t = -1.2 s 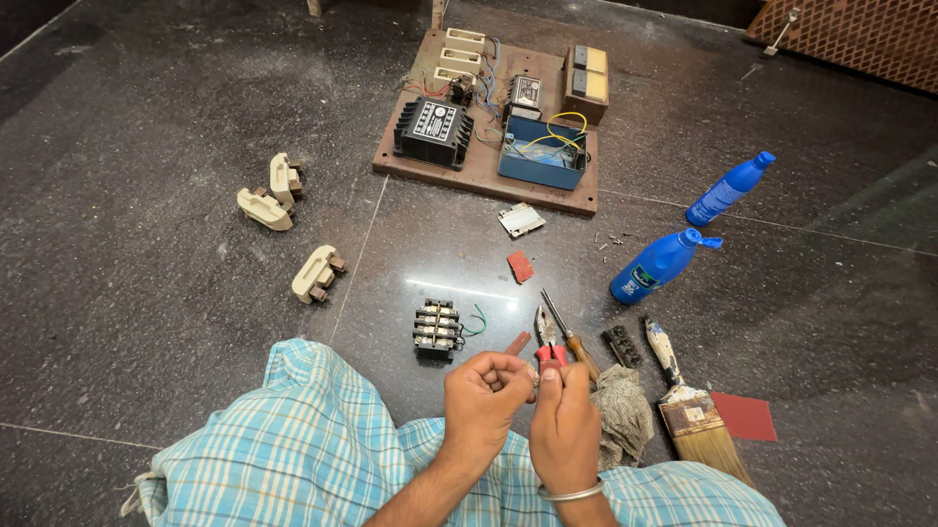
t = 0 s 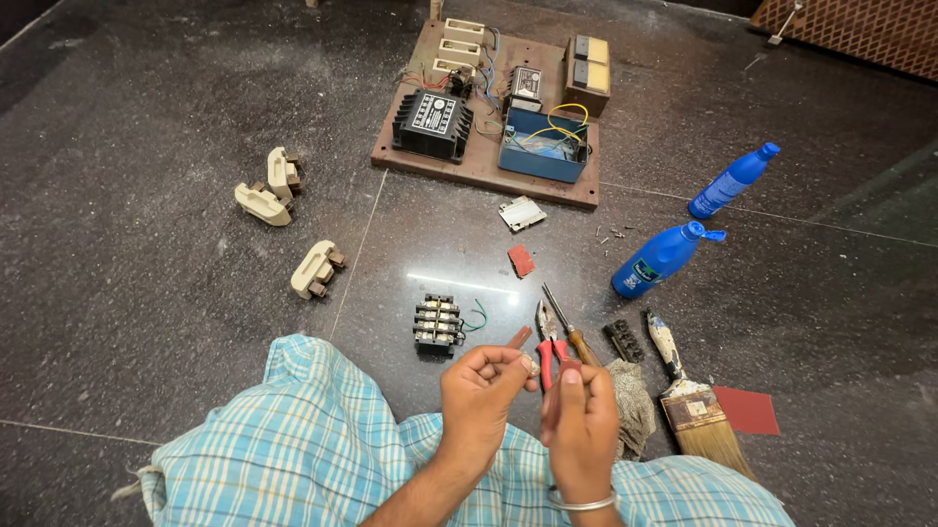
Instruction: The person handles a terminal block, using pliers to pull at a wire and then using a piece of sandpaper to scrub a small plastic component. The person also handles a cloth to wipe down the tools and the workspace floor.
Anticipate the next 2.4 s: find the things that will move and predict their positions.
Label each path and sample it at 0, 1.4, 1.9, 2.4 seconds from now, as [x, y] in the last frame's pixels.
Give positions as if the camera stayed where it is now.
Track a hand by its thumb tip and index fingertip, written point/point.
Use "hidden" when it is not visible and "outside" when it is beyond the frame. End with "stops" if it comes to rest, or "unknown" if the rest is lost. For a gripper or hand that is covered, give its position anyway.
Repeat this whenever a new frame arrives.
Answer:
small folded piece of red sandpaper: [570, 367] [554, 372] [556, 381] [572, 377]
left hand: [524, 362]/[525, 357] [536, 371]/[534, 369] [539, 374]/[539, 373] [531, 369]/[533, 364]
right hand: [571, 374]/[558, 377] [546, 378]/[557, 388] [549, 385]/[555, 393] [573, 384]/[561, 384]

